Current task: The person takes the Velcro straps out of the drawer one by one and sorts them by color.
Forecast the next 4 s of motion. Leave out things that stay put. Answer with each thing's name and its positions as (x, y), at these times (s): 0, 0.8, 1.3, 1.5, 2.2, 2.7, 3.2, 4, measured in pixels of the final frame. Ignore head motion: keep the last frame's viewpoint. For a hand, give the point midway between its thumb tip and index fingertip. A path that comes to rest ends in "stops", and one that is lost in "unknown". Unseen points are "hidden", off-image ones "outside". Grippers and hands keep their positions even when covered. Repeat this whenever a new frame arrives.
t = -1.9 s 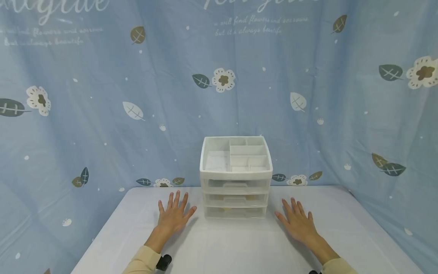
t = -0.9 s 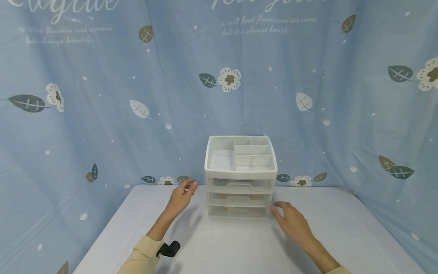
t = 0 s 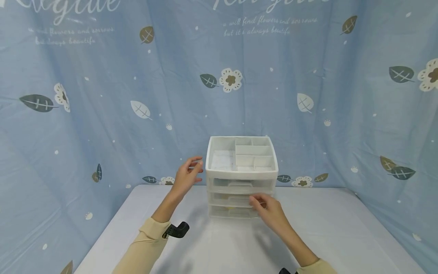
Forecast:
clear plastic drawer: (242, 185) (242, 185) (242, 184) (242, 184) (242, 185) (242, 189) (241, 193) (242, 199)
left hand: (201, 160) (208, 149) stops
right hand: (248, 200) (242, 188) (244, 186) (244, 186) (244, 187) (245, 193) (245, 200) (245, 211)

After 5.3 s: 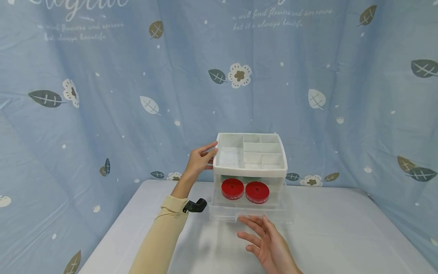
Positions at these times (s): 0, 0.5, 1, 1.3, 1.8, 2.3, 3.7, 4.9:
red Velcro strap roll: (257, 192) (257, 192) (257, 192) (257, 192) (257, 192) (254, 191) (256, 194) (266, 197)
right hand: (253, 217) (244, 234) (253, 207) (254, 193) (251, 191) (248, 195) (249, 198) (257, 199)

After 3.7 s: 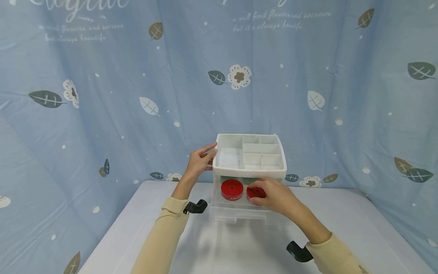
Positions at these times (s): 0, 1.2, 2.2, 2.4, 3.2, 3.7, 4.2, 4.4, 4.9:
red Velcro strap roll: (257, 195) (267, 196) (290, 192) (294, 193) (310, 200) (305, 206) (298, 201) (297, 200) (295, 198)
right hand: (248, 198) (257, 200) (281, 195) (284, 195) (302, 200) (298, 207) (294, 204) (293, 202) (291, 199)

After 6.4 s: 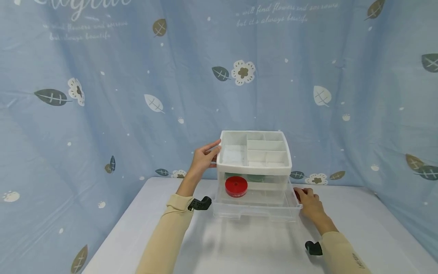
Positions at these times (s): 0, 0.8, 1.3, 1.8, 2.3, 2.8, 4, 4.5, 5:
right hand: (296, 198) (295, 197) (299, 184) (283, 178) (255, 185) (237, 189) (225, 192) (227, 196) (228, 196)

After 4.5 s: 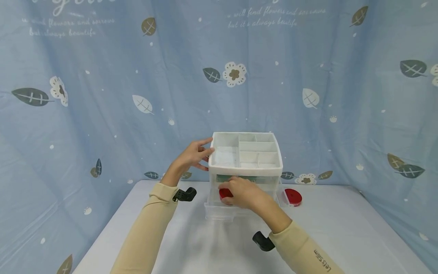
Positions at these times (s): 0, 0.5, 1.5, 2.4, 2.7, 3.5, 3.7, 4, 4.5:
red Velcro strap roll: (228, 194) (229, 195) (233, 197) (260, 192) (273, 188) (303, 195) (307, 199) (310, 201) (313, 198)
right hand: (219, 198) (220, 198) (222, 200) (249, 196) (263, 191) (294, 197) (298, 201) (302, 203) (311, 200)

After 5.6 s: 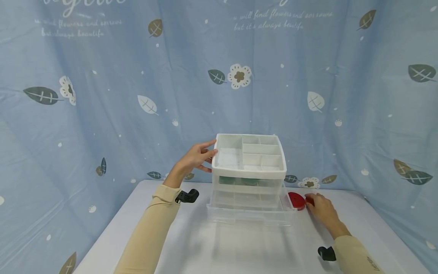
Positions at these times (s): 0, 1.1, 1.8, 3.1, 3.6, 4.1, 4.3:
right hand: (308, 203) (308, 204) (308, 191) (262, 206) (242, 229) (243, 228) (245, 224)

